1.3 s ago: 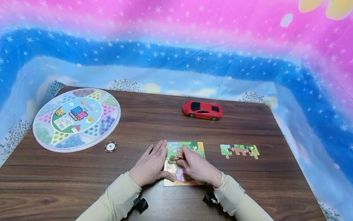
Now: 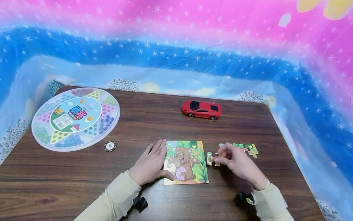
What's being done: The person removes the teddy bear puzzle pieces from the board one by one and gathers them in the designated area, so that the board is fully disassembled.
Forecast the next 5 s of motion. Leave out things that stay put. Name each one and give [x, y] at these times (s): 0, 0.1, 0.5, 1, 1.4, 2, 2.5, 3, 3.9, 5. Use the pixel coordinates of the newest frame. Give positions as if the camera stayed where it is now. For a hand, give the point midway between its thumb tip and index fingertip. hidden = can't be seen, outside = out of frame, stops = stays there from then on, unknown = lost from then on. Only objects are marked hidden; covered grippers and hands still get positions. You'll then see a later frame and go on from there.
puzzle piece with bear arm on pale yellow: [213, 159] [220, 160] [228, 163] stops
right hand: [211, 156] [218, 156] [225, 159] [228, 158] [225, 158] [226, 158] [225, 157] [213, 154] [187, 154] [183, 159]

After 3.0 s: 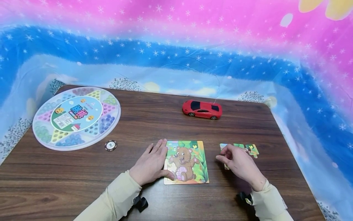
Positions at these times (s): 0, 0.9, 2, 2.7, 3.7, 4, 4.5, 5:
right hand: [214, 154] [187, 154] [184, 159] stops

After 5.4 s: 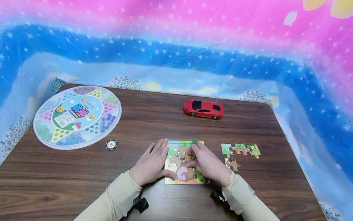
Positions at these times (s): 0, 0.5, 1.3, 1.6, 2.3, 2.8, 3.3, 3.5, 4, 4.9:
brown puzzle piece with bear chest: [186, 161] [186, 161] [186, 160] [185, 159] [188, 159] [219, 152] [251, 158] [249, 161] [246, 164] [246, 164]
right hand: [184, 158] [185, 157] [184, 158] [183, 158] [188, 155] [215, 148] [245, 152] [243, 155] [239, 157] [238, 156]

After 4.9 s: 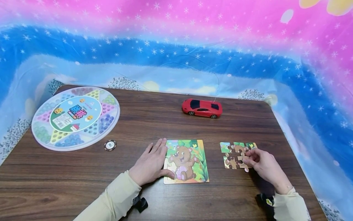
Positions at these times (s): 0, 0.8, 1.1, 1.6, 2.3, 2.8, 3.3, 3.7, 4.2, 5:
right hand: [237, 155] [237, 155] [238, 155] [238, 157] [238, 157] [237, 159] [236, 153] [224, 149] [209, 148] [195, 153]

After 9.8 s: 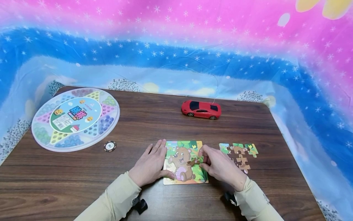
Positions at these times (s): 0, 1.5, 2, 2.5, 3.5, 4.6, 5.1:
puzzle piece with bear paw and green leaves: [197, 160] [197, 159] [220, 153] [259, 157] [258, 163] stops
right hand: [196, 159] [194, 159] [218, 150] [254, 154] [254, 159] stops

